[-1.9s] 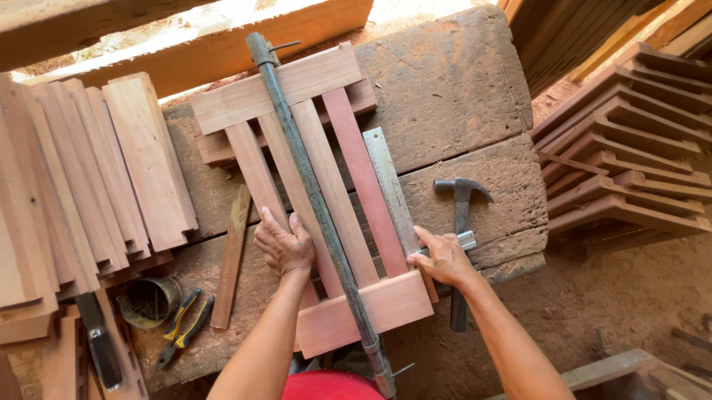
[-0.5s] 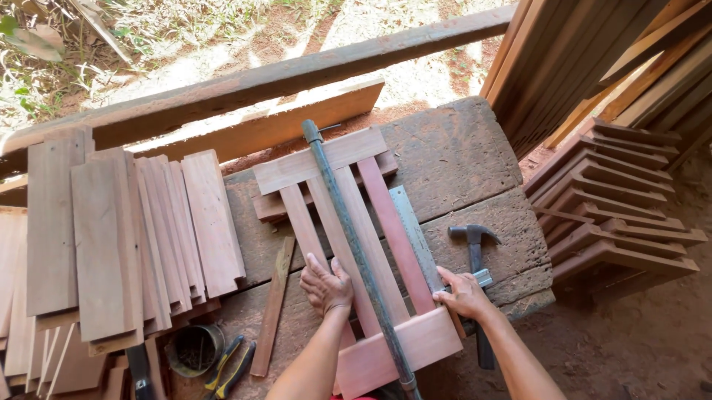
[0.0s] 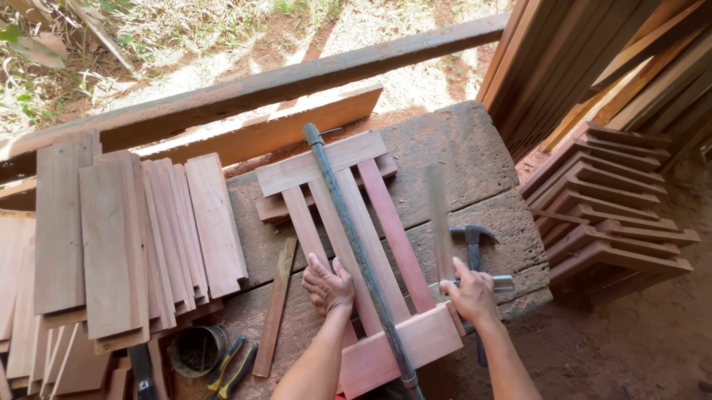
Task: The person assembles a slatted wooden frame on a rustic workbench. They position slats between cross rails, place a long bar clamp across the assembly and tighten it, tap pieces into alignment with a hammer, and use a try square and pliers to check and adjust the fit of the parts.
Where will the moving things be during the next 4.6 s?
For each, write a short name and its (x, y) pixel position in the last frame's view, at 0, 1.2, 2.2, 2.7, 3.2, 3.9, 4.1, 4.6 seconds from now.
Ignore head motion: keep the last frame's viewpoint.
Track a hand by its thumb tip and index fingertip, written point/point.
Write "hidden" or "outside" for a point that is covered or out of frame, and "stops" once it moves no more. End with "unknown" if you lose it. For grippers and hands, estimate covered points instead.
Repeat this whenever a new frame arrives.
metal try square: (442, 239) (424, 246) (418, 248) (418, 248) (417, 248) (418, 249) (421, 248) (371, 273)
left hand: (338, 260)/(312, 256) (352, 263)/(308, 261) (345, 263)/(301, 264) (345, 263)/(302, 265) (347, 265)/(303, 264) (347, 266)/(303, 264) (348, 266)/(304, 264) (339, 302)/(337, 288)
right hand: (442, 286)/(454, 260) (443, 288)/(441, 264) (439, 291)/(439, 268) (439, 290)/(438, 268) (436, 293)/(436, 267) (437, 294)/(436, 269) (437, 292)/(436, 266) (371, 347)/(369, 329)

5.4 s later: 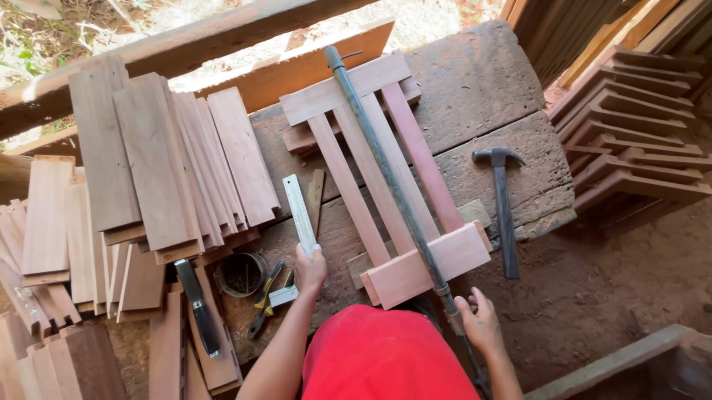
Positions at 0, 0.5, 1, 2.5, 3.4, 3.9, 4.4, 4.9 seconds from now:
metal try square: (304, 231) (322, 223) (342, 218) (344, 219) (324, 212) (324, 214) (330, 222) (345, 230)
left hand: (316, 248)/(306, 245) (339, 250)/(327, 243) (351, 239)/(349, 231) (354, 243)/(349, 237) (333, 231)/(325, 229) (335, 233)/(324, 230) (339, 274)/(330, 263) (355, 283)/(353, 272)
right hand: (460, 301)/(474, 292) (449, 298)/(455, 294) (451, 300)/(457, 296) (453, 302)/(455, 299) (434, 304)/(450, 296) (437, 302)/(448, 298) (438, 307)/(449, 304) (438, 307)/(446, 307)

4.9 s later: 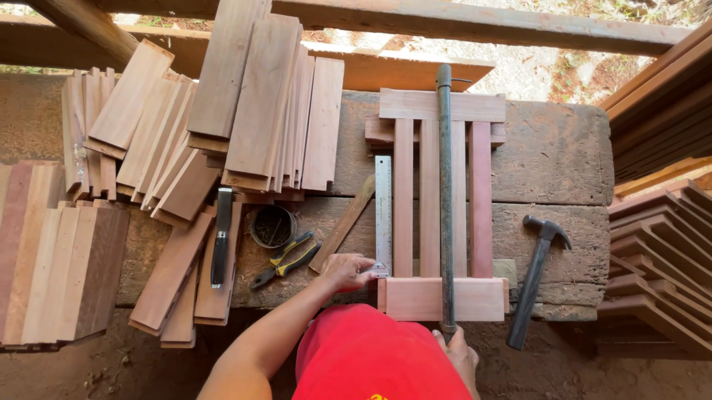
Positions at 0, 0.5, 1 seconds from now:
right hand: (436, 331)/(443, 335) (435, 329)/(443, 331) (538, 318)/(549, 316)

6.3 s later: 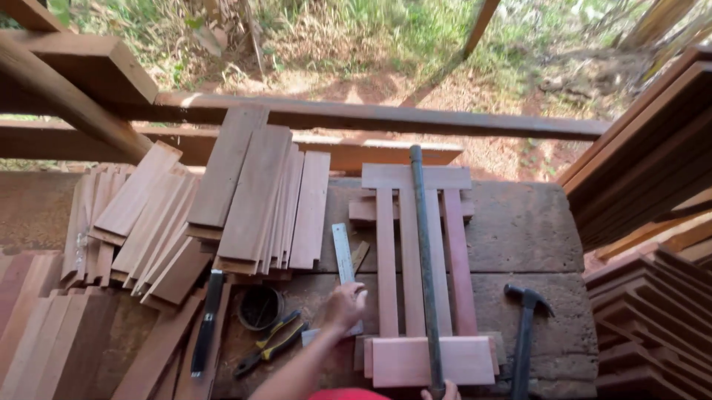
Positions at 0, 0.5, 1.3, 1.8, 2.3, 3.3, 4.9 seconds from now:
metal try square: (347, 276) (355, 273) (362, 278) (375, 278) stops
left hand: (362, 294)/(364, 287) (345, 327)/(343, 311) (361, 328)/(354, 321) (372, 330)/(364, 320) stops

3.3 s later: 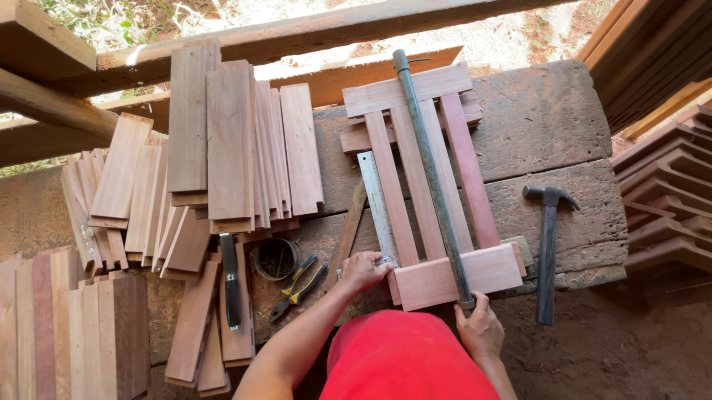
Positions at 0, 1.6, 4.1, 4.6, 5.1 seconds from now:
metal try square: (378, 214) (382, 214) (360, 203) stops
slatted wooden frame: (432, 183) (432, 183) (613, 192) (471, 170) (433, 204)
long metal bar clamp: (434, 183) (435, 191) (532, 84) (495, 167) (439, 205)
left hand: (389, 266)/(379, 257) (390, 266)/(380, 259) (663, 205)/(646, 184) (464, 176)/(460, 165) (407, 216)/(402, 225)

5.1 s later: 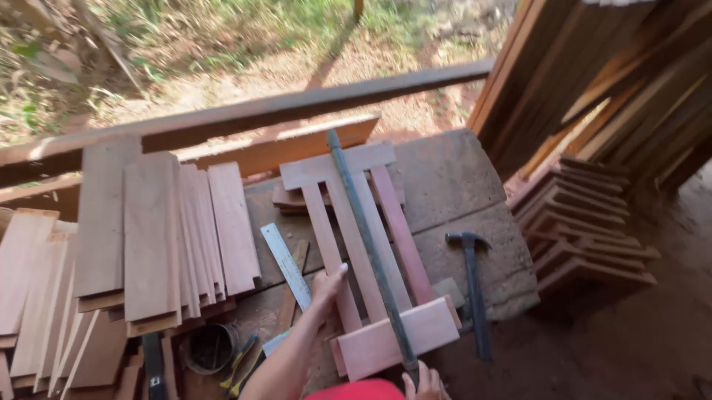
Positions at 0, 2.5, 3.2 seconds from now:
left hand: (342, 268)/(340, 278) (273, 230)/(270, 223) (315, 331)/(305, 314)

